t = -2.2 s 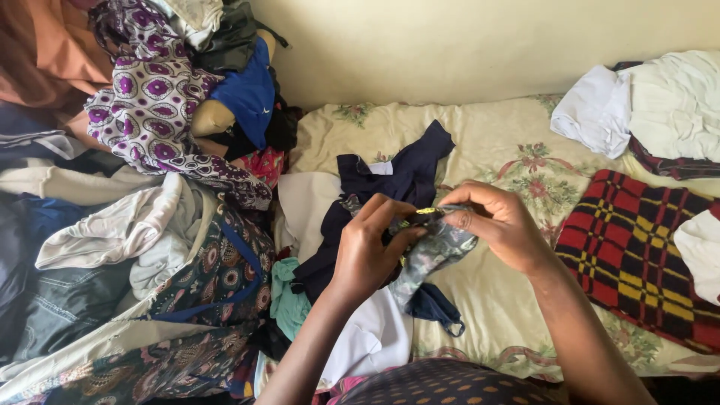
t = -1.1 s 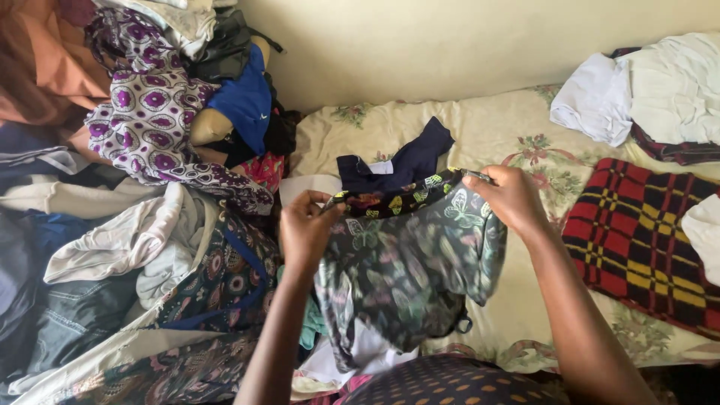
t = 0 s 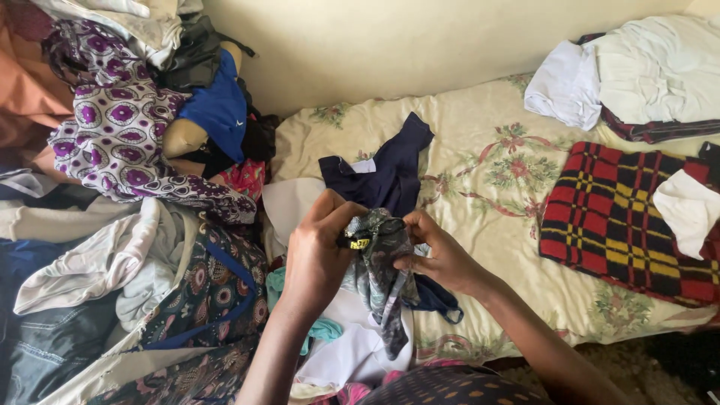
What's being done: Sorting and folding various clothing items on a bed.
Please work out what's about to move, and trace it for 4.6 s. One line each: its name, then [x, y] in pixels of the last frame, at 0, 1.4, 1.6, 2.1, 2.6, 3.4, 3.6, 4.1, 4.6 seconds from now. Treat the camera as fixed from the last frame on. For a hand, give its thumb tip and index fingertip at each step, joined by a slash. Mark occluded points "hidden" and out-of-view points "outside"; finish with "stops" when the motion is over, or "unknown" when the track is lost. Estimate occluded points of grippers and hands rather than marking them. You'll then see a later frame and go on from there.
butterfly-print shorts: [380, 270] [350, 309] [366, 340] [366, 290] [295, 332] outside outside outside outside
left hand: [348, 243]/[362, 216] [296, 228]/[309, 235] [311, 255]/[289, 243] [264, 314]/[318, 297] [240, 356]/[242, 340] outside outside outside [50, 356]/[49, 355]
right hand: [394, 266]/[401, 232] [396, 321]/[380, 337] [389, 327]/[372, 342] [355, 256]/[337, 273] [267, 272]/[263, 278] outside outside outside [349, 325]/[335, 321]

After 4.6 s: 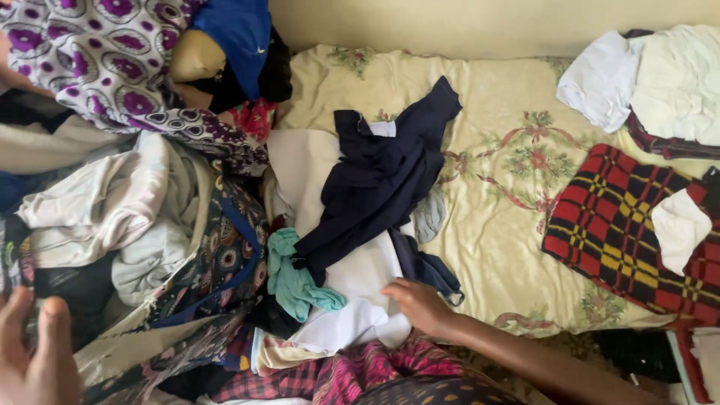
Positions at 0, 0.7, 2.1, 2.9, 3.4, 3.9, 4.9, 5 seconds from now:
navy dress with white collar and plaid trim: [382, 180] [382, 180] [398, 193] [390, 231] [391, 226] [418, 220] [538, 207] [511, 238]
left hand: [56, 311]/[46, 305] [374, 303]/[377, 280] [409, 271]/[397, 248] [387, 253]/[390, 238] [398, 240]/[407, 236] [365, 237]/[371, 228] outside/[706, 397] outside
right hand: [400, 301]/[384, 294] [427, 260]/[417, 253] [452, 284]/[435, 260] [445, 307]/[430, 295] [496, 240]/[456, 241] [585, 282]/[560, 218] [507, 215]/[496, 197] [503, 217]/[493, 200]

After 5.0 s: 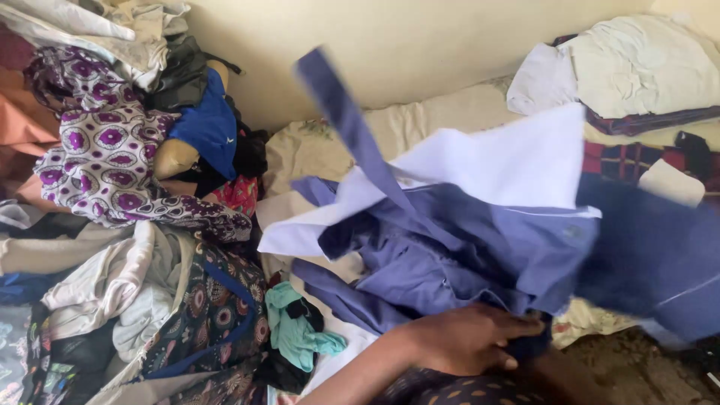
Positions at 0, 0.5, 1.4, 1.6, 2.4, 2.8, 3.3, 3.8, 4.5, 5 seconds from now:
navy dress with white collar and plaid trim: [461, 242] [438, 300] [449, 297] [449, 299] [412, 300] [404, 289] [386, 268] [382, 276] [390, 263] [434, 270]
left hand: [518, 364]/[545, 325] [391, 263]/[383, 231] [333, 244]/[346, 256] [356, 242]/[381, 236] [346, 265]/[350, 234] [338, 235]/[340, 217] [342, 238]/[342, 220] [353, 254]/[373, 227] [382, 271]/[413, 213] [372, 283]/[417, 230]
right hand: [432, 223]/[423, 213] [436, 256]/[428, 246] [444, 287]/[433, 278] [440, 292]/[430, 284] [418, 302]/[407, 294] [414, 313]/[402, 306] [450, 254]/[441, 252] [381, 312]/[381, 297] [392, 259]/[385, 258] [391, 258]/[379, 252]

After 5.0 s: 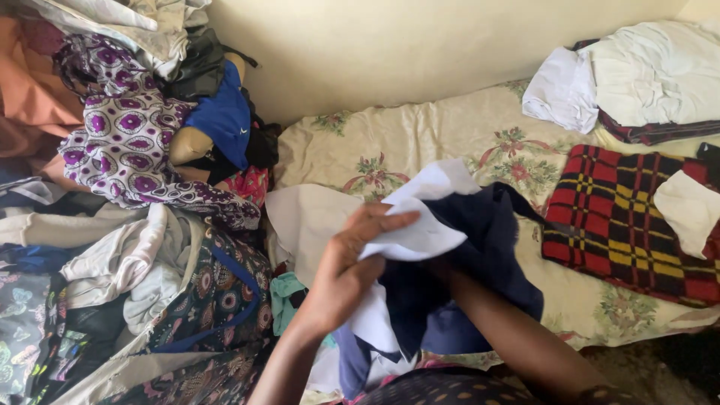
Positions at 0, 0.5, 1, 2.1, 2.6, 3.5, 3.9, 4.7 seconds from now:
navy dress with white collar and plaid trim: [439, 270] [357, 256] [426, 225] [408, 258] [380, 267] [374, 236] [349, 262] [355, 244]
left hand: [376, 280]/[423, 229] [322, 165]/[308, 140] [489, 252]/[483, 187] [341, 255]/[372, 252] [374, 233]/[384, 231] [303, 204]/[309, 221] [283, 204]/[299, 211] [256, 224]/[259, 216]
right hand: [395, 255]/[383, 250] [432, 262]/[429, 248] [418, 244]/[412, 238] [460, 206]/[446, 203] [419, 225]/[439, 218] [458, 196]/[427, 206] [428, 216]/[407, 210] [451, 190]/[448, 182]

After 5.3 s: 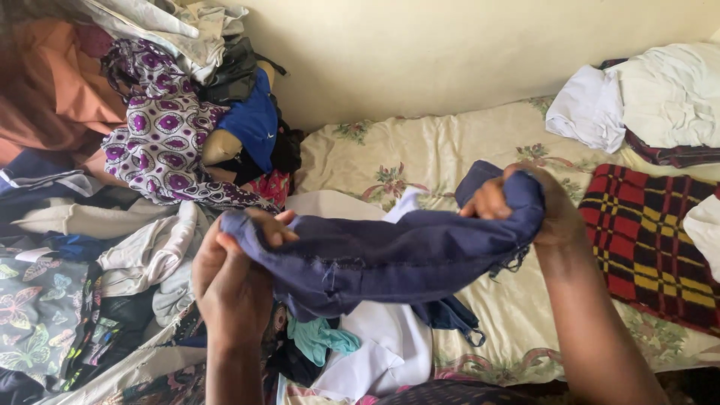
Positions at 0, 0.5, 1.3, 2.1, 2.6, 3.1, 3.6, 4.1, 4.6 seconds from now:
navy dress with white collar and plaid trim: [382, 256] [368, 281] [394, 263] [383, 271] [396, 301] [392, 296] [342, 297] [366, 288] [335, 281]
left hand: [233, 225]/[263, 227] [351, 198]/[346, 176] [378, 218]/[380, 203] [290, 219]/[281, 209] [365, 296]/[326, 256] [353, 302]/[346, 286] [356, 289]/[354, 272] [397, 341]/[381, 316] [267, 326]/[305, 296]
right hand: [513, 182]/[495, 190] [378, 225]/[359, 201] [399, 269]/[389, 225] [423, 262]/[419, 263] [429, 243]/[419, 252] [431, 244]/[425, 254] [408, 256]/[392, 273] [410, 255]/[393, 259] [392, 252]/[372, 251]

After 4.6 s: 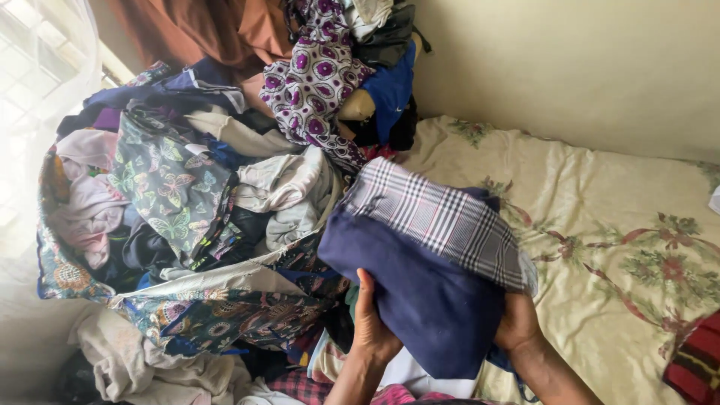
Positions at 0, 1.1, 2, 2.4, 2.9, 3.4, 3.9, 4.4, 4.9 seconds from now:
navy dress with white collar and plaid trim: [425, 264] outside [59, 185] [179, 174] stops
small navy bra: [502, 361] [502, 361] [502, 361] [502, 361] [502, 361] [502, 361] [483, 284] [479, 289] [525, 282]
left hand: [370, 273]/[407, 265] [12, 204]/[42, 182] [90, 190]/[74, 178] [129, 184]/[136, 193] [205, 207]/[196, 198] [457, 330]/[461, 323] [442, 332]/[445, 322] [428, 328]/[432, 316] [471, 292]/[470, 293]
right hand: [499, 269]/[477, 257] [25, 177]/outside [114, 201]/[98, 160] [208, 232]/[206, 201] [495, 377]/[489, 359] [487, 359]/[485, 348] [463, 307]/[475, 286] [466, 304]/[465, 307] [483, 305]/[494, 311]

